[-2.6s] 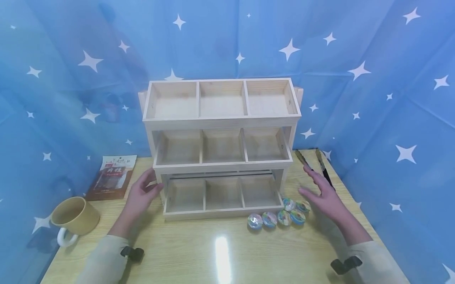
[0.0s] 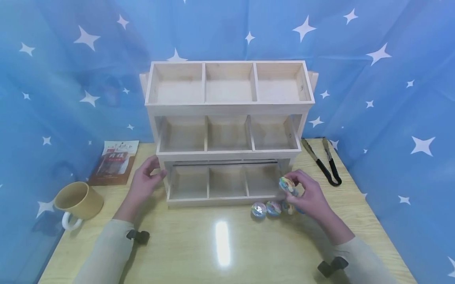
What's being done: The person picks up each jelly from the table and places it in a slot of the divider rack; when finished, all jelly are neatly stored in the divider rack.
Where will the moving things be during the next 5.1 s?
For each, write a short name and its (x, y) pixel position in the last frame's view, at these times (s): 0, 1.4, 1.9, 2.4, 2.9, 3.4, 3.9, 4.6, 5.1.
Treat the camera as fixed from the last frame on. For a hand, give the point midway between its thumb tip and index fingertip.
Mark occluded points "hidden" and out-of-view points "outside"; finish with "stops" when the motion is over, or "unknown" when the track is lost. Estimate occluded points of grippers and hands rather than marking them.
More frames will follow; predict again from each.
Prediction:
yellow and blue jelly cup: (287, 185) (196, 184) (182, 185) stops
right hand: (290, 188) (199, 187) (186, 191) (186, 193) (182, 186) (215, 190) (267, 196) (308, 205) (307, 206)

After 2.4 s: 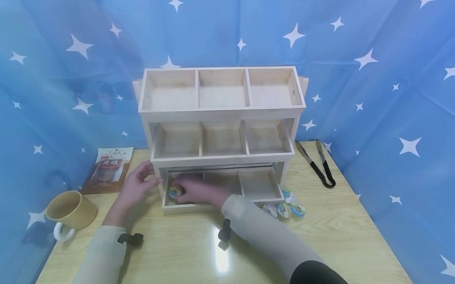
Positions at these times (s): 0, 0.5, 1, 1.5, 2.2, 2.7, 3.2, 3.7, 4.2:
yellow and blue jelly cup: (298, 211) (298, 211) (298, 211) (298, 211) (298, 211) (298, 209) (303, 209) (303, 200) (275, 192)
right hand: (181, 198) (177, 191) (211, 195) (261, 199) (303, 207) (302, 208) (305, 209) (306, 201) (277, 194)

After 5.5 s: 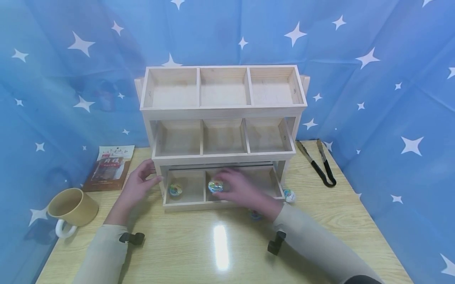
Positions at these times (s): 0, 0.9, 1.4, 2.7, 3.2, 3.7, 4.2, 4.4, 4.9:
yellow and blue jelly cup: (216, 186) (195, 185) (191, 189) stops
right hand: (218, 187) (196, 188) (194, 191) (196, 189) (224, 191) (264, 194) (288, 206) (290, 209) (289, 211)

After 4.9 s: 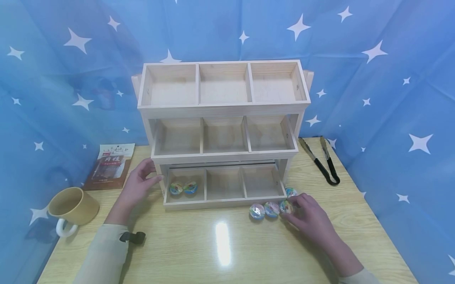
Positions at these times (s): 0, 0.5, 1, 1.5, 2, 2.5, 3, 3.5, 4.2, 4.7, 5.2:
yellow and blue jelly cup: (286, 207) (286, 210) (289, 206) (269, 193) (243, 188) (221, 188) (214, 186) stops
right hand: (291, 210) (290, 212) (296, 207) (273, 197) (246, 190) (225, 189) (219, 190) (217, 189) (217, 186) (234, 185) (274, 189)

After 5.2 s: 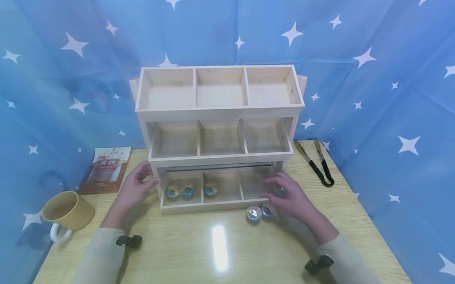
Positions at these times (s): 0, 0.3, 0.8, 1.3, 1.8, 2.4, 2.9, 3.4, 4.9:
white and blue jelly cup: (287, 195) (287, 195) (287, 194) (289, 196) (290, 191) (260, 188) (236, 184) (226, 186) (225, 187)
right hand: (270, 190) (291, 193) (293, 195) (293, 199) (295, 193) (264, 191) (241, 185) (231, 187) (234, 186)

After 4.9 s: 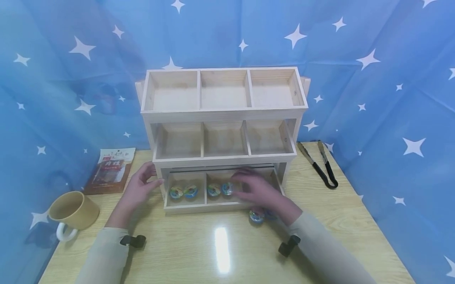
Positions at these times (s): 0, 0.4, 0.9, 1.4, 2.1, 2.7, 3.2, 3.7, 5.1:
pink and blue jelly cup: (270, 215) (270, 215) (270, 211) (271, 211) (275, 210) (262, 192) (256, 186) (253, 187) (251, 187)
right hand: (237, 187) (262, 196) (278, 213) (276, 213) (280, 213) (268, 196) (260, 188) (258, 190) (256, 188)

